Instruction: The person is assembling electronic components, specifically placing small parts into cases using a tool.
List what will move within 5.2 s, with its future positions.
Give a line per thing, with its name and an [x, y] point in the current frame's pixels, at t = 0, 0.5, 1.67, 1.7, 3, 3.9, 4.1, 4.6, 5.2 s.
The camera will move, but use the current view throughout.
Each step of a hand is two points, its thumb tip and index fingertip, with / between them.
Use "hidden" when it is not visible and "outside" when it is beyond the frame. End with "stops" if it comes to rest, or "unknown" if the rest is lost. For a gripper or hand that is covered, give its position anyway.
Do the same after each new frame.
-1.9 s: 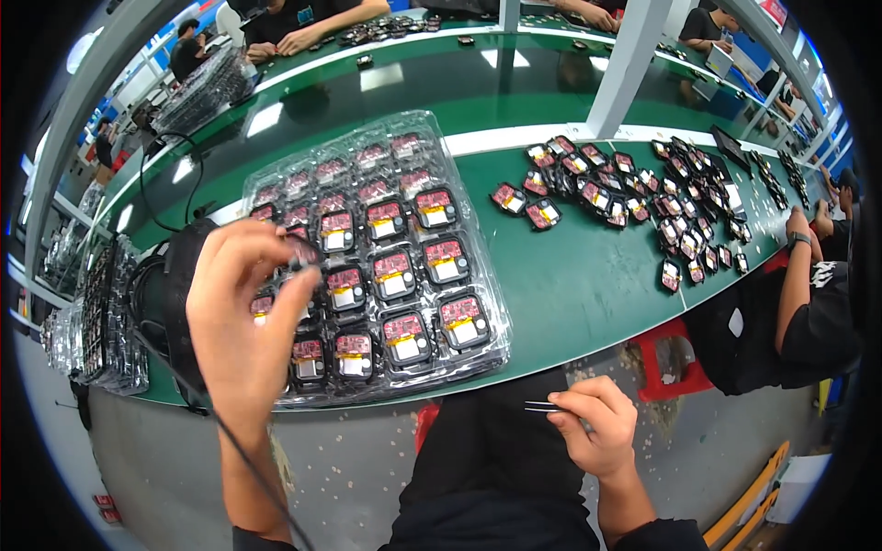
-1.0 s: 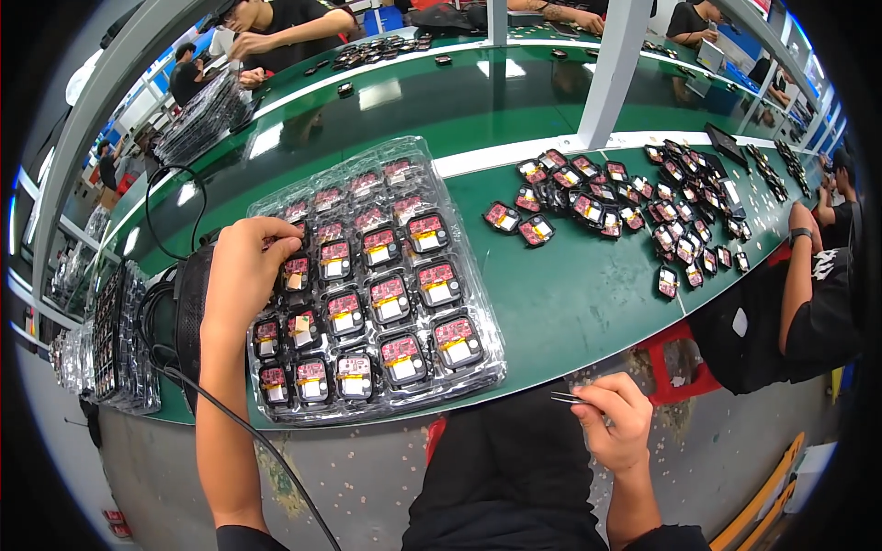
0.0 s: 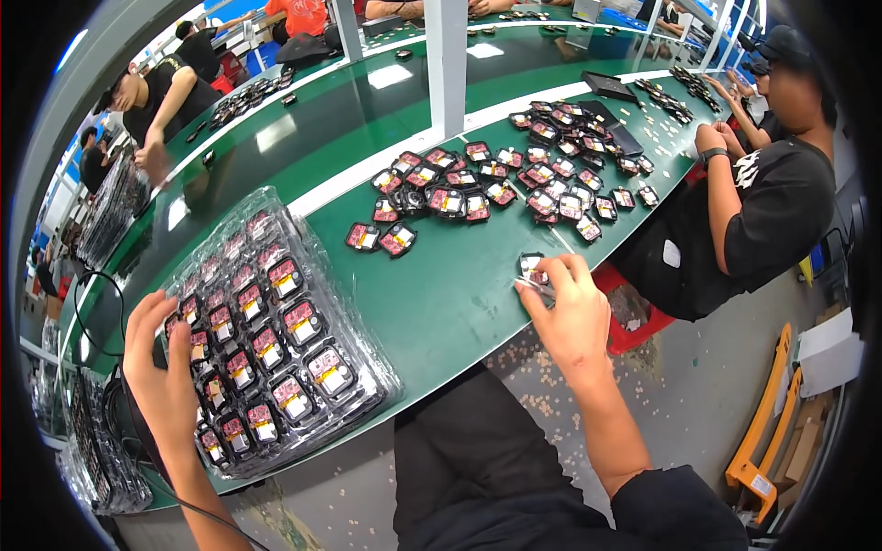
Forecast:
metal tweezers: [535, 285] [513, 453] [442, 439] stops
black case with red circuit board: [535, 270] [427, 428] [395, 448] [394, 448] [397, 446] stops
left hand: [178, 324]/[169, 308] [432, 473]/[407, 398] [426, 481]/[397, 429] [425, 481]/[396, 429] [426, 473]/[401, 428] [425, 472]/[401, 430] [428, 473]/[402, 432] [418, 472]/[398, 433] [421, 474]/[394, 437]
right hand: [526, 285]/[541, 271] [448, 467]/[471, 421] [467, 433]/[446, 422] [467, 434]/[446, 423] [462, 433]/[447, 424] [467, 436]/[449, 427] [465, 438]/[447, 427] stops

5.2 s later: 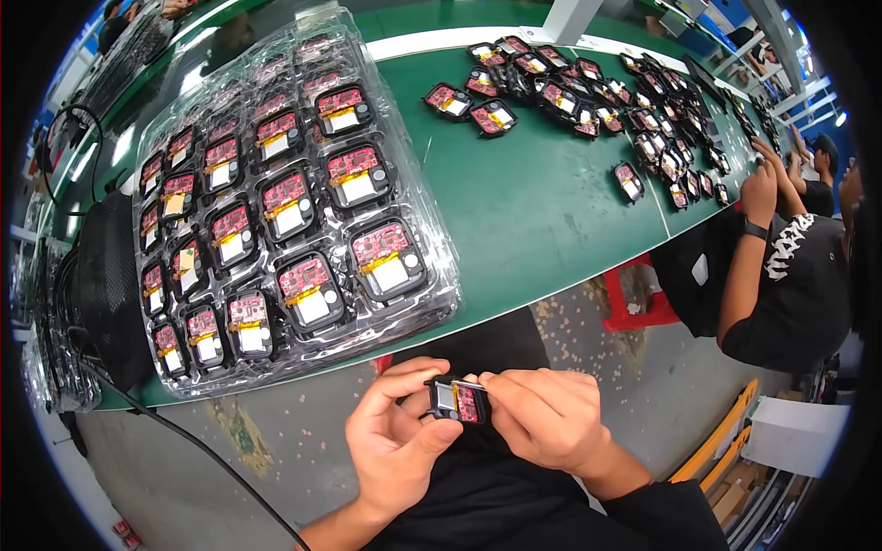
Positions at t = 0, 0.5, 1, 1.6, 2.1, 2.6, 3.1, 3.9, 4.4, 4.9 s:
black case with red circuit board: [456, 401] [454, 404] [452, 399] [452, 402] [380, 452] [147, 137] [163, 139] [168, 144] [153, 139] [153, 139]
black case with red circuit board: [628, 180] [628, 180] [628, 180] [628, 180] [628, 180] [615, 202] [611, 211] stops
left hand: [456, 430]/[424, 373] [452, 434]/[428, 374] [449, 426]/[425, 368] [462, 432]/[429, 371] [397, 516]/[327, 402] [156, 147]/[138, 144] [156, 147]/[161, 138] [165, 150]/[162, 142] [182, 224]/[183, 191] [184, 237]/[185, 199]
right hand: [497, 391]/[488, 376] [489, 395]/[483, 382] [492, 388]/[486, 377] [490, 392]/[485, 381] [576, 270]/[587, 233] [599, 215]/[616, 203] [595, 228]/[608, 215] stops

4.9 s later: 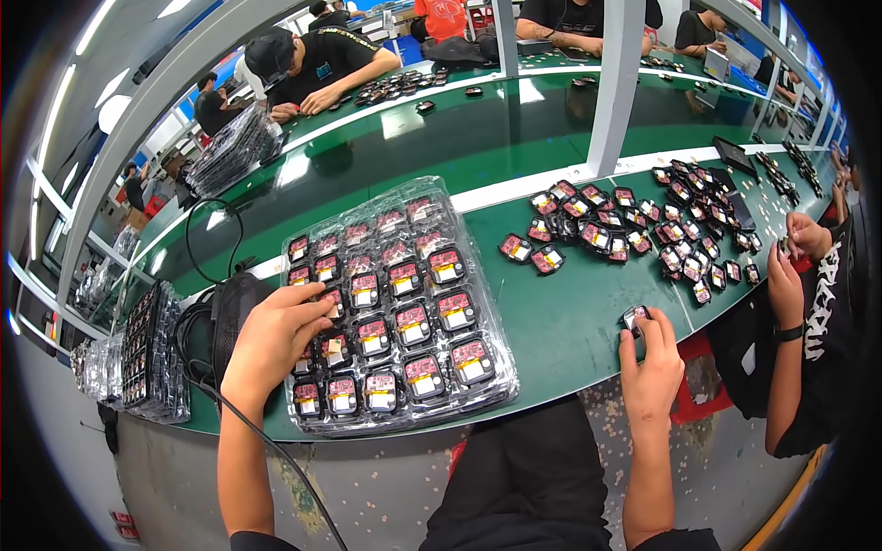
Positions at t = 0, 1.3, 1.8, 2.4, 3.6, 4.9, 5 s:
black case with red circuit board: [634, 321] [635, 319] [635, 318] [633, 318] [548, 432] [535, 445] [534, 446]
left hand: [324, 325]/[328, 299] [341, 300]/[352, 283] [310, 322]/[320, 292] [319, 321]/[326, 297] [559, 456]/[533, 418] [530, 473]/[526, 433] [529, 474]/[525, 433]
right hand: [629, 333]/[640, 322] [615, 335]/[629, 323] [622, 339]/[635, 329] [631, 332]/[641, 319] [531, 475]/[557, 421] [556, 456]/[555, 436] [556, 456]/[555, 436]

